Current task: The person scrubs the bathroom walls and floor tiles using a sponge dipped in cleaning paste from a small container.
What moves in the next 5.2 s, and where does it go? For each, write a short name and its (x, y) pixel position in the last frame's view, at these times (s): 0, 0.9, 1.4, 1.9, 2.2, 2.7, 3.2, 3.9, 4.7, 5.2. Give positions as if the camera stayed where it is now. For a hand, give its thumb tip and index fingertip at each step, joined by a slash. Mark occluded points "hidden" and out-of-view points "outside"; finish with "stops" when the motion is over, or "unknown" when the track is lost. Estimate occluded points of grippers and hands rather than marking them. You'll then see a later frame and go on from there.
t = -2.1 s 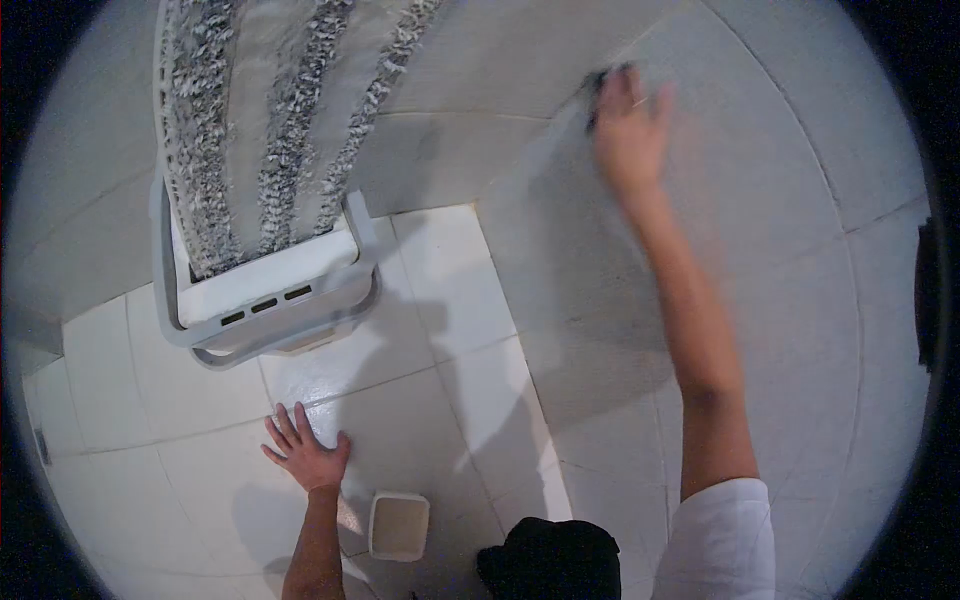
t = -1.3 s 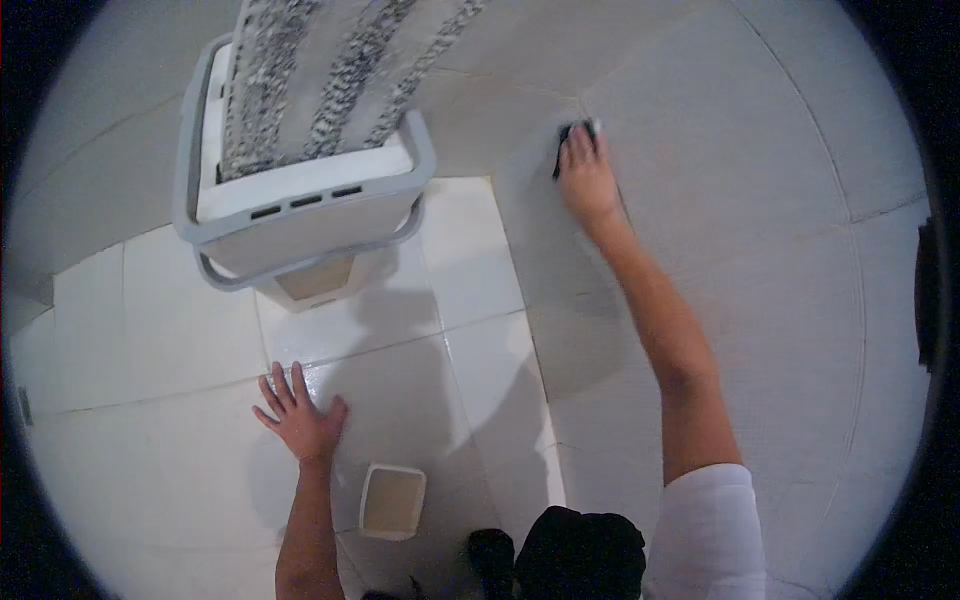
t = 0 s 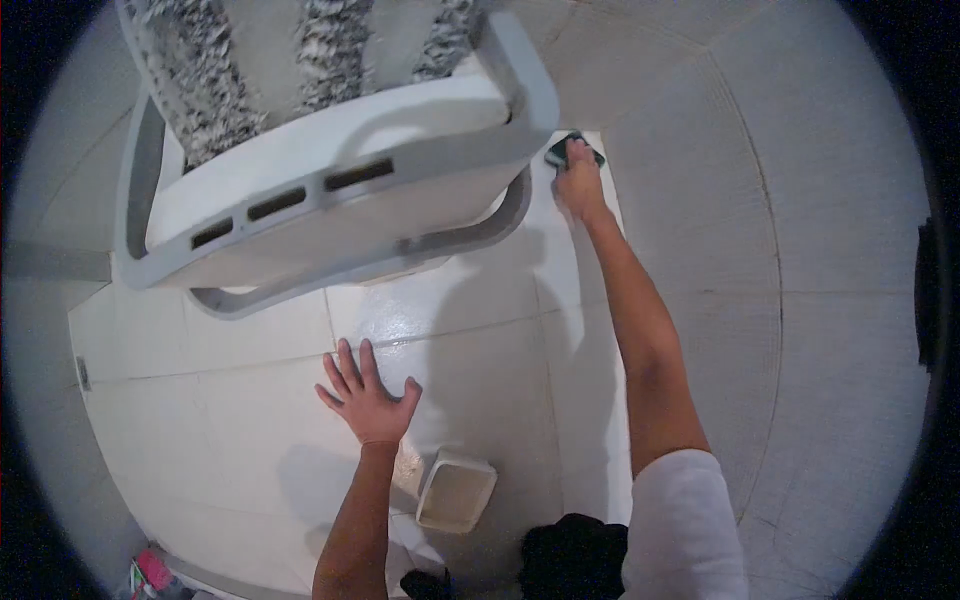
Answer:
dark green scouring sponge: (574, 153) (604, 277) (518, 286) (373, 376) (214, 464) (346, 406) (250, 259) (309, 317) (342, 468) (226, 533)
left hand: (406, 383)/(365, 343) (290, 487)/(271, 451) (308, 563)/(295, 544) (407, 387)/(393, 353) (226, 444)/(200, 433) (356, 418)/(344, 390) (262, 265)/(232, 248) (332, 330)/(317, 300) (354, 480)/(337, 457) (236, 525)/(220, 523)
right hand: (568, 184)/(569, 160) (579, 307)/(590, 270) (501, 322)/(495, 278) (576, 413)/(562, 375) (575, 417)/(564, 372) (575, 417)/(561, 371) (577, 413)/(555, 368) unknown

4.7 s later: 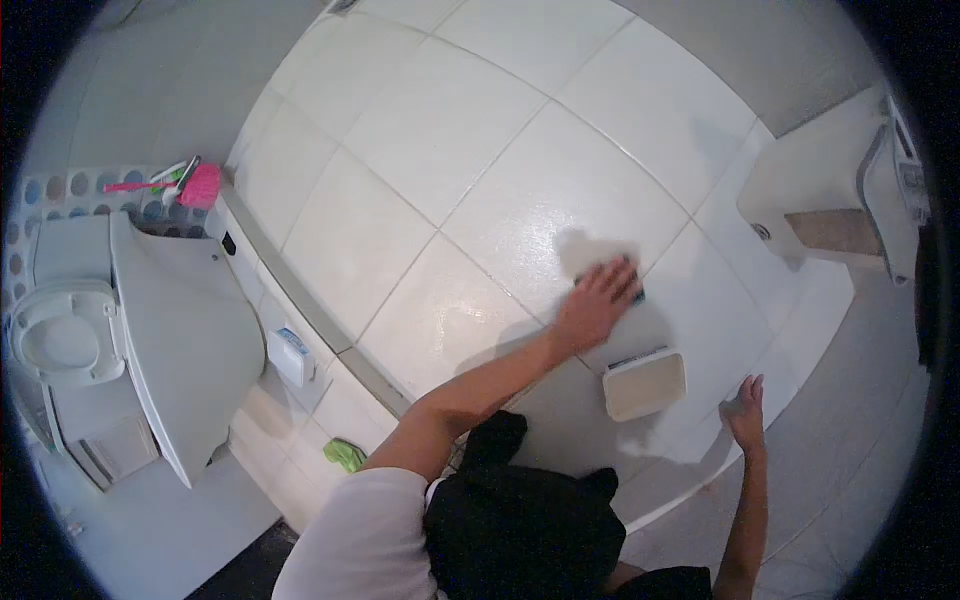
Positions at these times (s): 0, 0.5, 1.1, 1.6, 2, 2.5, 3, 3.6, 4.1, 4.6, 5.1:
dark green scouring sponge: (612, 285) (365, 220) (369, 313) (395, 348) (338, 327) (334, 334) (358, 351) (376, 385) (412, 406) (401, 385) (412, 410)
left hand: (607, 302)/(621, 275) (390, 224)/(372, 207) (391, 320)/(377, 294) (416, 353)/(380, 344) (353, 338)/(352, 328) (361, 358)/(355, 355) (379, 370)/(377, 369) (394, 394)/(386, 388) (415, 410)/(406, 408) (400, 401)/(396, 399) (427, 426)/(418, 419)
right hand: (727, 407)/(752, 373) (729, 420)/(742, 389) (733, 458)/(746, 435) (710, 451)/(714, 429) (732, 423)/(738, 404) (735, 424)/(738, 405) (739, 409)/(743, 392) (759, 362)/(764, 344) (636, 232)/(634, 203) (630, 228)/(623, 198) (626, 228)/(619, 197)

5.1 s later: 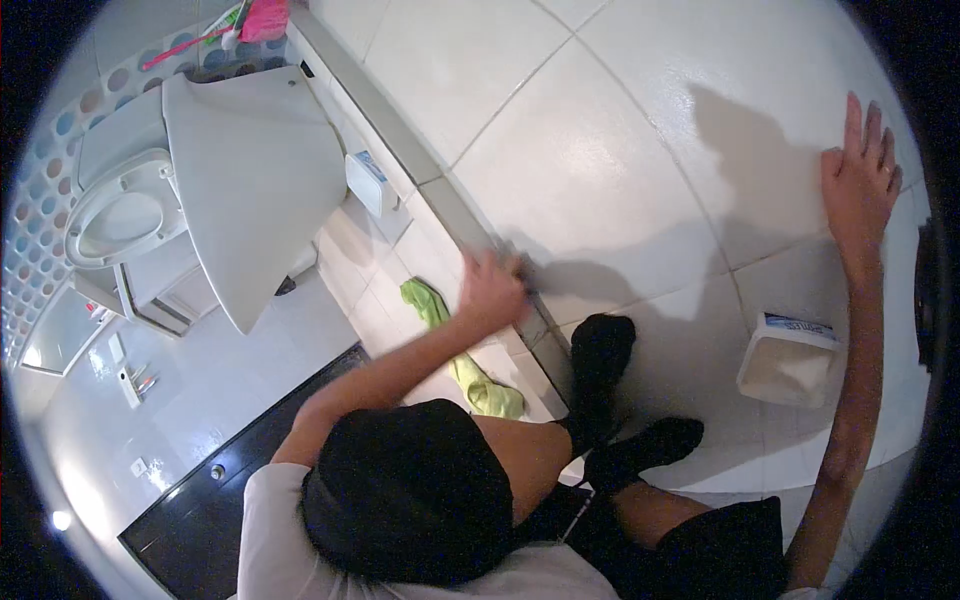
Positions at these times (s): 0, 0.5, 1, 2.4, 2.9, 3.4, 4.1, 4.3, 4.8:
dark green scouring sponge: (502, 271) (466, 238) (453, 222) (404, 161) (365, 98) (517, 312) (499, 281) (519, 312) (531, 319)
left hand: (516, 297)/(509, 284) (472, 240)/(461, 218) (469, 230)/(458, 208) (434, 187)/(429, 171) (389, 112)/(378, 99) (526, 341)/(530, 309) (514, 314)/(519, 301) (525, 329)/(523, 322) (538, 339)/(532, 327)

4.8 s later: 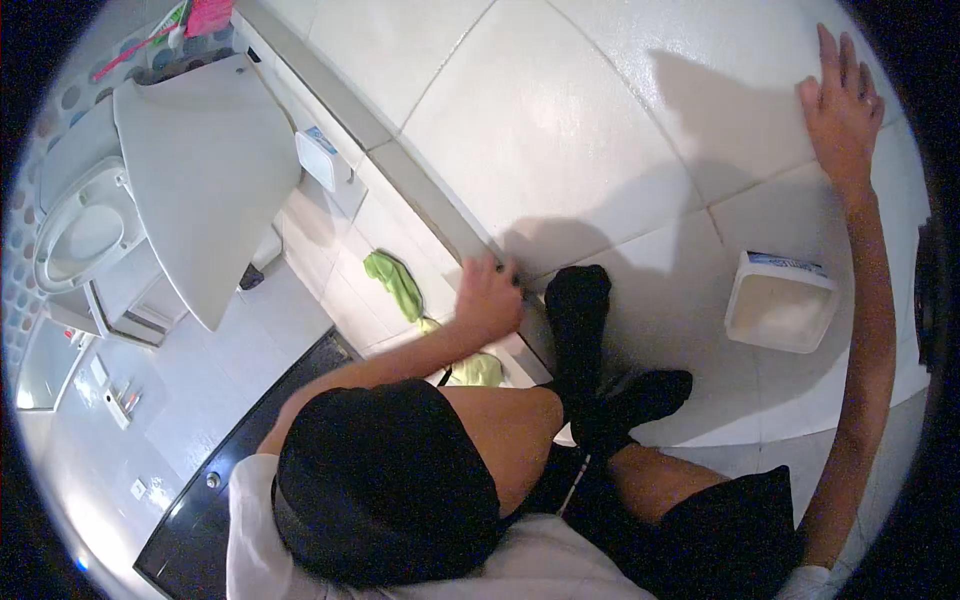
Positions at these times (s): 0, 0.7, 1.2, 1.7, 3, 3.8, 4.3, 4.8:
dark green scouring sponge: (498, 277) (486, 226) (475, 180) (464, 38) (517, 206) (738, 236) (773, 351) (776, 337)
left hand: (507, 298)/(500, 287) (504, 245)/(506, 234) (490, 210)/(498, 188) (500, 65)/(495, 45) (513, 240)/(534, 232) (690, 247)/(720, 208) (655, 189)/(674, 176) (533, 129)/(548, 117)
right hand: (815, 67)/(823, 26) (825, 86)/(835, 40) (867, 188)/(876, 148) (860, 185)/(860, 137) (836, 163)/(827, 118) (732, 271)/(746, 220) (778, 378)/(777, 340) (778, 373)/(759, 331)

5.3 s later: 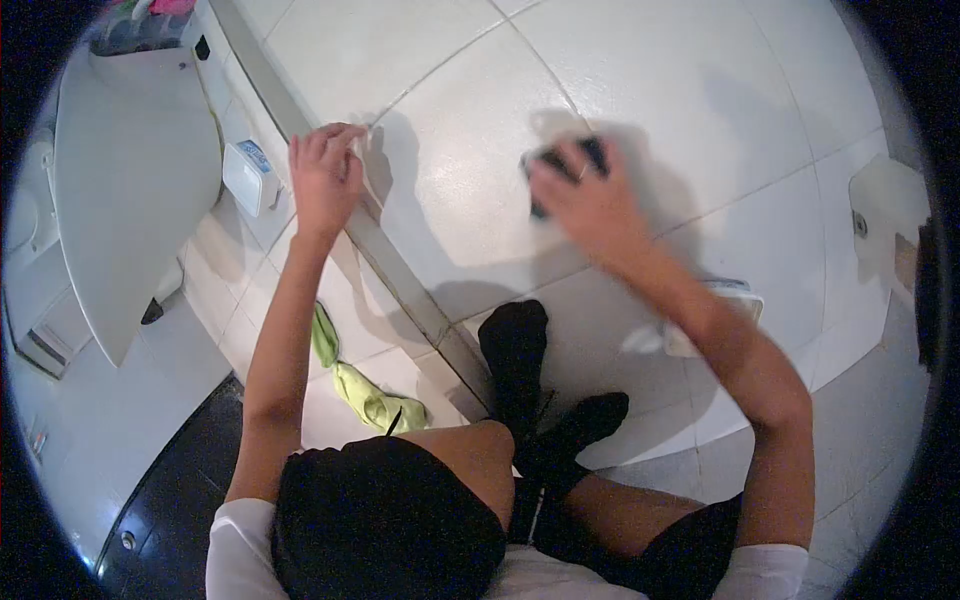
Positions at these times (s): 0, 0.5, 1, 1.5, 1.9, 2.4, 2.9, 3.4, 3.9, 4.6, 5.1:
dark green scouring sponge: (567, 174) (486, 206) (573, 162) (599, 79) (560, 129) (630, 173) (540, 176) (532, 207) (531, 228) (526, 220) (656, 94)
left hand: (350, 153)/(360, 127) (357, 151)/(364, 124) (349, 149)/(357, 121) (348, 145)/(354, 121) (343, 145)/(352, 117) (349, 147)/(357, 125) (352, 148)/(361, 124) (420, 124)/(438, 83) unknown
right hand: (550, 226)/(535, 201) (488, 229)/(462, 209) (558, 189)/(540, 165) (565, 134)/(545, 108) (546, 167)/(524, 138) (628, 211)/(594, 188) (534, 223)/(517, 207) (538, 248)/(520, 230) (527, 252)/(511, 234) (532, 243)/(516, 227) (634, 128)/(627, 111)

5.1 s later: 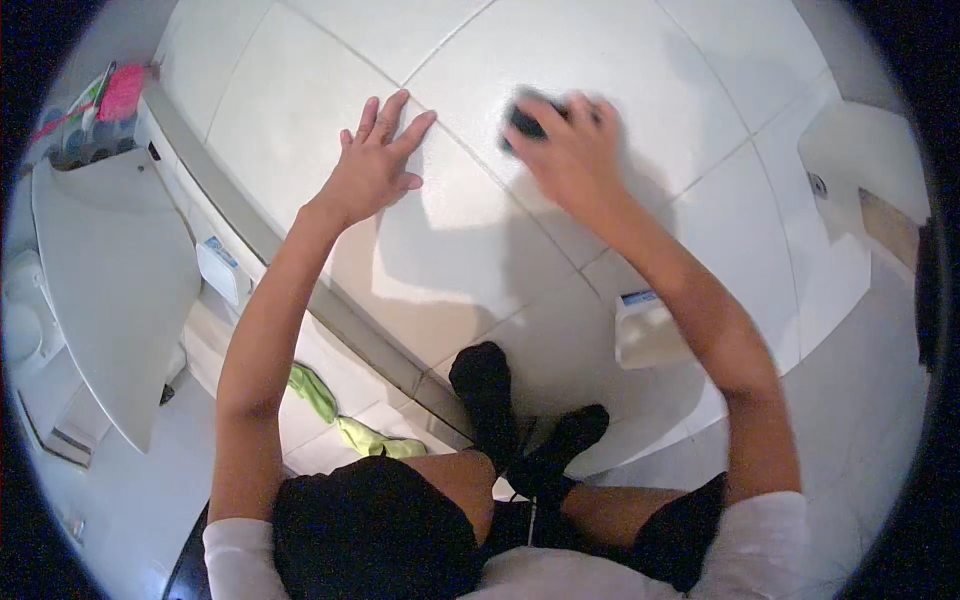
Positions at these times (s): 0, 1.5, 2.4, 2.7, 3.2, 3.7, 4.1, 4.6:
dark green scouring sponge: (546, 123) (617, 148) (409, 54) outside (588, 212) (617, 118) (723, 142) (762, 108)
right hand: (530, 164)/(521, 149) (607, 176)/(599, 151) (409, 70)/(406, 41) outside (600, 221)/(574, 203) (604, 164)/(588, 151) (713, 177)/(692, 168) (726, 128)/(730, 100)

